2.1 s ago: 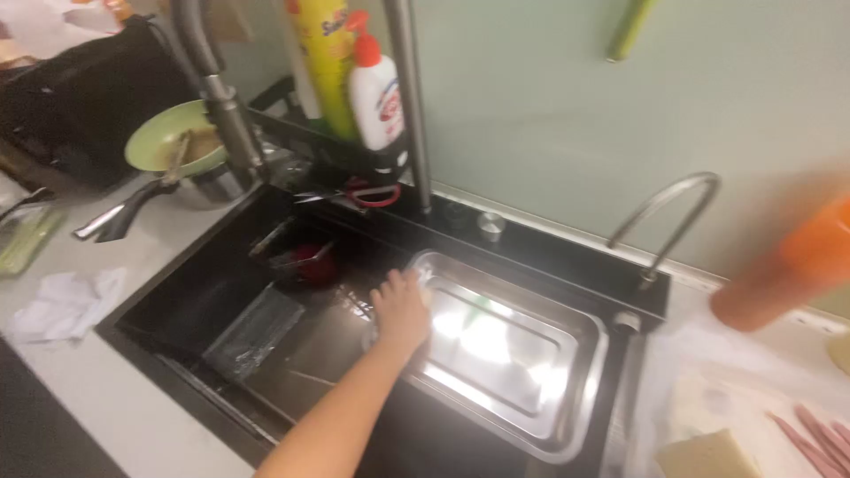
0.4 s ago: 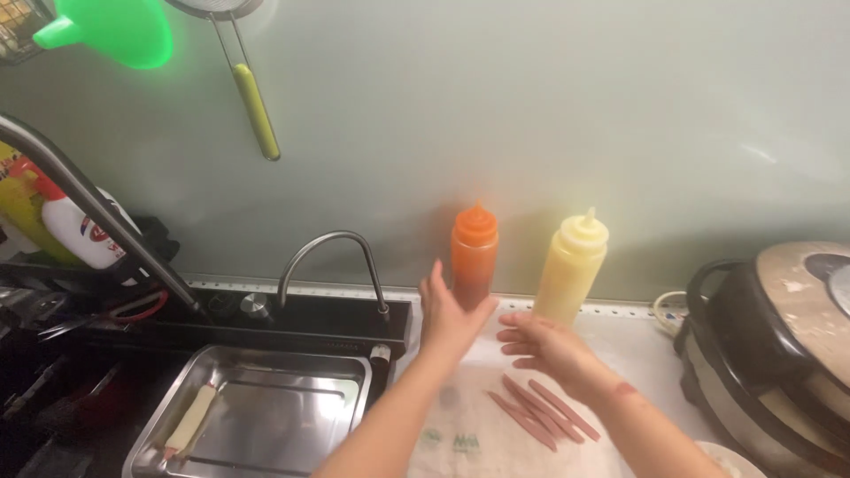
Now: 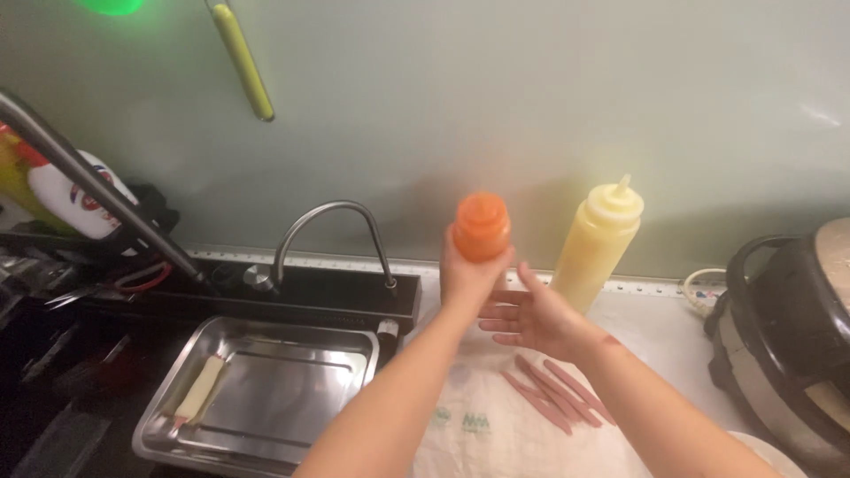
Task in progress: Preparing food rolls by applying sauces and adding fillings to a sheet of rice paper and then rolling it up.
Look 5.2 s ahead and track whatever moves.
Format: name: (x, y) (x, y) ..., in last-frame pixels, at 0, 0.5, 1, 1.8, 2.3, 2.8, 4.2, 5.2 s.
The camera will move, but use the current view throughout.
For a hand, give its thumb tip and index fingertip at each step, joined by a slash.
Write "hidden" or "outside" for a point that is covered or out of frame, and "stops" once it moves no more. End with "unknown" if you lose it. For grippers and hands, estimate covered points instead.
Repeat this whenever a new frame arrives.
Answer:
orange sauce squeeze bottle: (481, 239) (597, 330) (587, 459) (570, 450) (606, 435) (638, 442) (466, 239) (473, 260)
pale yellow mayonnaise squeeze bottle: (595, 247) (595, 247) (595, 247) (595, 247) (595, 247) (595, 247) (594, 246) (604, 474)
left hand: (515, 254)/(472, 226) (482, 434)/(472, 342) outside outside/(551, 472) outside/(576, 448) outside/(608, 468) (492, 249)/(455, 215) outside/(584, 463)
right hand: (521, 265)/(485, 298) (561, 390)/(547, 331) outside/(530, 441) outside/(527, 437) outside/(571, 424) outside/(606, 429) (623, 252)/(550, 264) outside/(550, 422)

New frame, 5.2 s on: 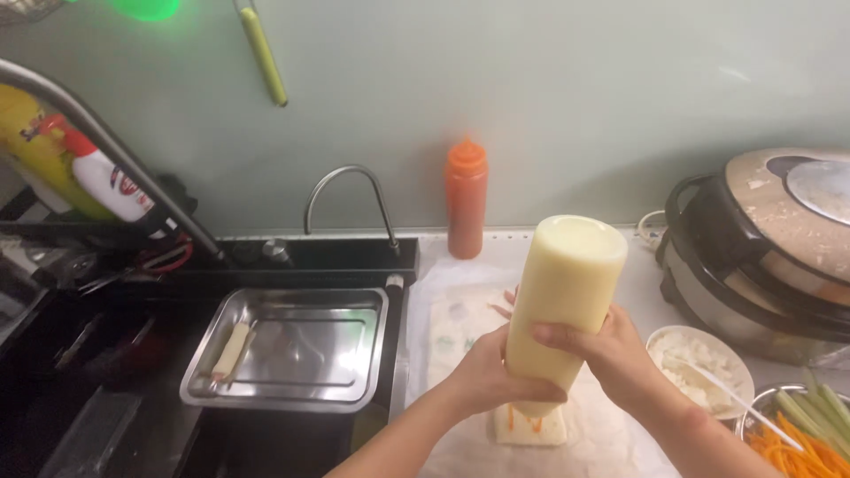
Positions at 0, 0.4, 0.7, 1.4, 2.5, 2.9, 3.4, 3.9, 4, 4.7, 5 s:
pale yellow mayonnaise squeeze bottle: (562, 312) (550, 323) (545, 316) (514, 319) (543, 323) (548, 316) (575, 314) (611, 297) (614, 294) (571, 234) (541, 214)
left hand: (555, 397)/(552, 329) (545, 383)/(543, 350) (551, 380)/(547, 333) (542, 398)/(535, 335) (540, 381)/(536, 341) (542, 371)/(540, 332) (568, 375)/(566, 329) (608, 357)/(606, 311) (616, 354)/(617, 309) (533, 188)/(571, 232) (520, 221)/(529, 194)
right hand: (539, 324)/(525, 293) (531, 340)/(524, 315) (525, 342)/(516, 314) (500, 361)/(495, 310) (523, 329)/(511, 306) (528, 326)/(517, 301) (562, 326)/(559, 304) (614, 283)/(603, 273) (624, 271)/(607, 263) (586, 197)/(559, 208) (539, 204)/(519, 211)

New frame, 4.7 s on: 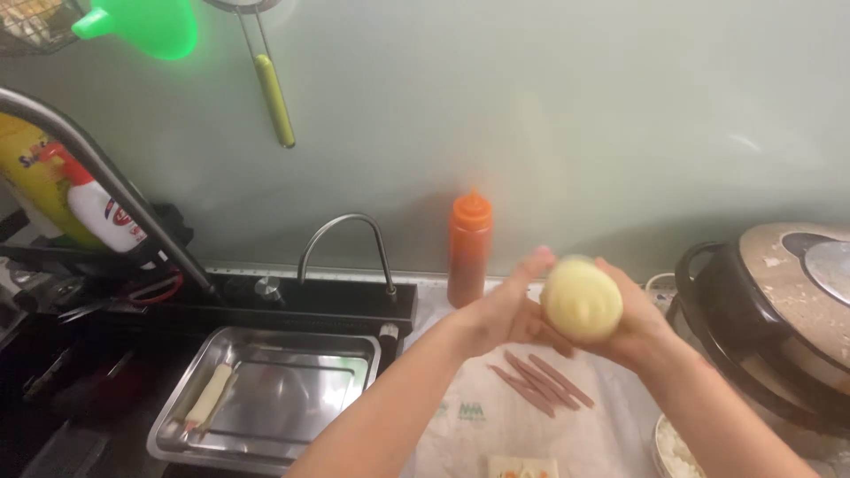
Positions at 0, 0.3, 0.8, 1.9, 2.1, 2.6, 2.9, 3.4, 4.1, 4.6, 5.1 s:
pale yellow mayonnaise squeeze bottle: (582, 301) (549, 272) (532, 248) (537, 256) stops
pair of pink sausage strips: (534, 382) (534, 382) (534, 382) (534, 381) (525, 381) (519, 441) outside outside outside outside outside
left hand: (545, 255)/(582, 299) (528, 281)/(538, 251) (543, 266)/(507, 235) (521, 373)/(520, 371) (514, 377)/(508, 375) (509, 448)/(507, 423) outside outside outside stops
right hand: (598, 262)/(569, 269) (547, 261)/(526, 266) (554, 251)/(522, 271) (547, 384)/(543, 379) (544, 391)/(542, 389) (545, 453)/(538, 453) outside outside outside outside outside

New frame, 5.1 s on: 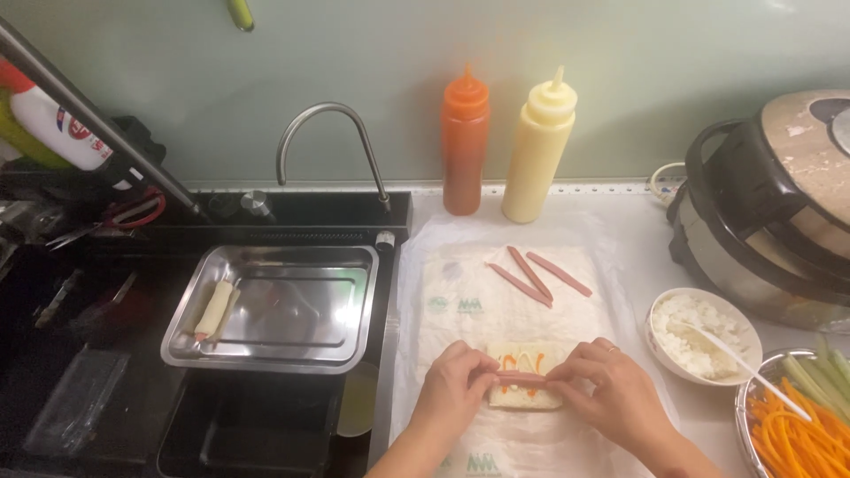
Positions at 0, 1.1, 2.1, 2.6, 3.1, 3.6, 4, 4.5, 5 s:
pair of pink sausage strips: (521, 380) (529, 371) (528, 375) (524, 373) (528, 372) (527, 374) (531, 374) (547, 384) (547, 384)
single pink sausage strip: (519, 284) (528, 317) (526, 365) (524, 365) (528, 364) (527, 365) (530, 365) (550, 375) (550, 375)
two thin pink sausage strips: (545, 274) (545, 274) (545, 274) (545, 274) (545, 274) (545, 274) (545, 274) (535, 269) (534, 253)
left hand: (493, 379)/(492, 370) (507, 329)/(506, 298) (504, 375)/(501, 364) (508, 380)/(504, 364) (508, 382)/(504, 364) (507, 381)/(502, 366) (511, 377)/(501, 361) (530, 328)/(526, 321) (561, 324)/(561, 313)
right hand: (551, 384)/(550, 375) (556, 328)/(556, 324) (553, 374)/(542, 361) (546, 379)/(536, 361) (557, 383)/(556, 350) (558, 378)/(550, 358) (566, 333)/(559, 321) (552, 265)/(548, 257) (553, 265)/(552, 261)

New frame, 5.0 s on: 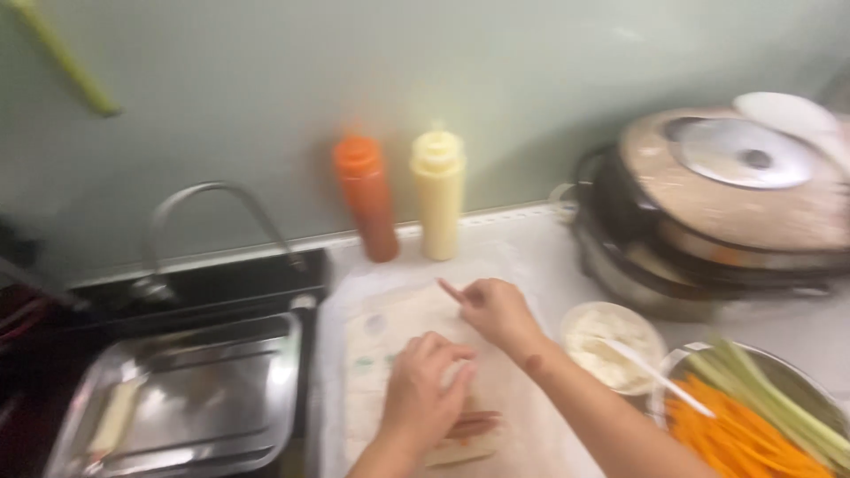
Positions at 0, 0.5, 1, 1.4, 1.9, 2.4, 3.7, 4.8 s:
square slice of white bread: (460, 433) (460, 433) (460, 433) (460, 433) (445, 434) (443, 432) (443, 418) (441, 413)
pair of pink sausage strips: (469, 429) (469, 429) (469, 429) (469, 429) (445, 438) (443, 435) hidden hidden
single pink sausage strip: (471, 417) (471, 417) (471, 417) (471, 417) (443, 430) (441, 428) hidden hidden
two thin pink sausage strips: (453, 292) outside hidden hidden hidden hidden hidden hidden
left hand: (470, 372)/(469, 360) outside outside (460, 432)/(460, 426) outside/(424, 435) (435, 471)/(421, 434) (436, 447)/(422, 432) (429, 420)/(429, 422)
right hand: (470, 303)/(469, 298) outside outside (522, 470)/(515, 442) (471, 471)/(451, 424) (473, 454)/(456, 423) (461, 426)/(459, 414) (452, 425)/(447, 415)

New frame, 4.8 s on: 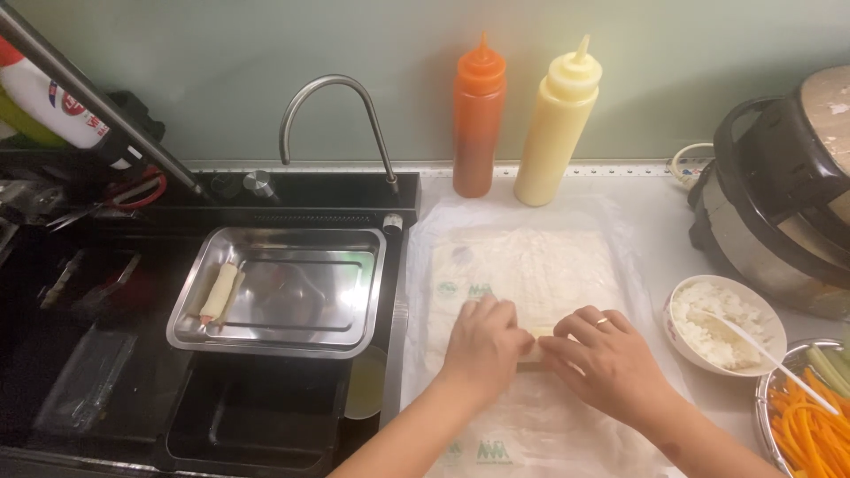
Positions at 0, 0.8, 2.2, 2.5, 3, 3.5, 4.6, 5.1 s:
left hand: (523, 349)/(524, 350) (520, 367)/(527, 342) (524, 358)/(534, 336) (524, 361)/(532, 336) (519, 359)/(527, 339) (523, 360)/(531, 343) (517, 348)/(516, 341) (520, 347)/(525, 330)
right hand: (550, 357)/(546, 347) (554, 362)/(546, 341) (553, 362)/(547, 336) (556, 362)/(546, 336) (554, 360)/(551, 338) (549, 363)/(544, 341) (548, 345)/(541, 331) (551, 359)/(540, 331)

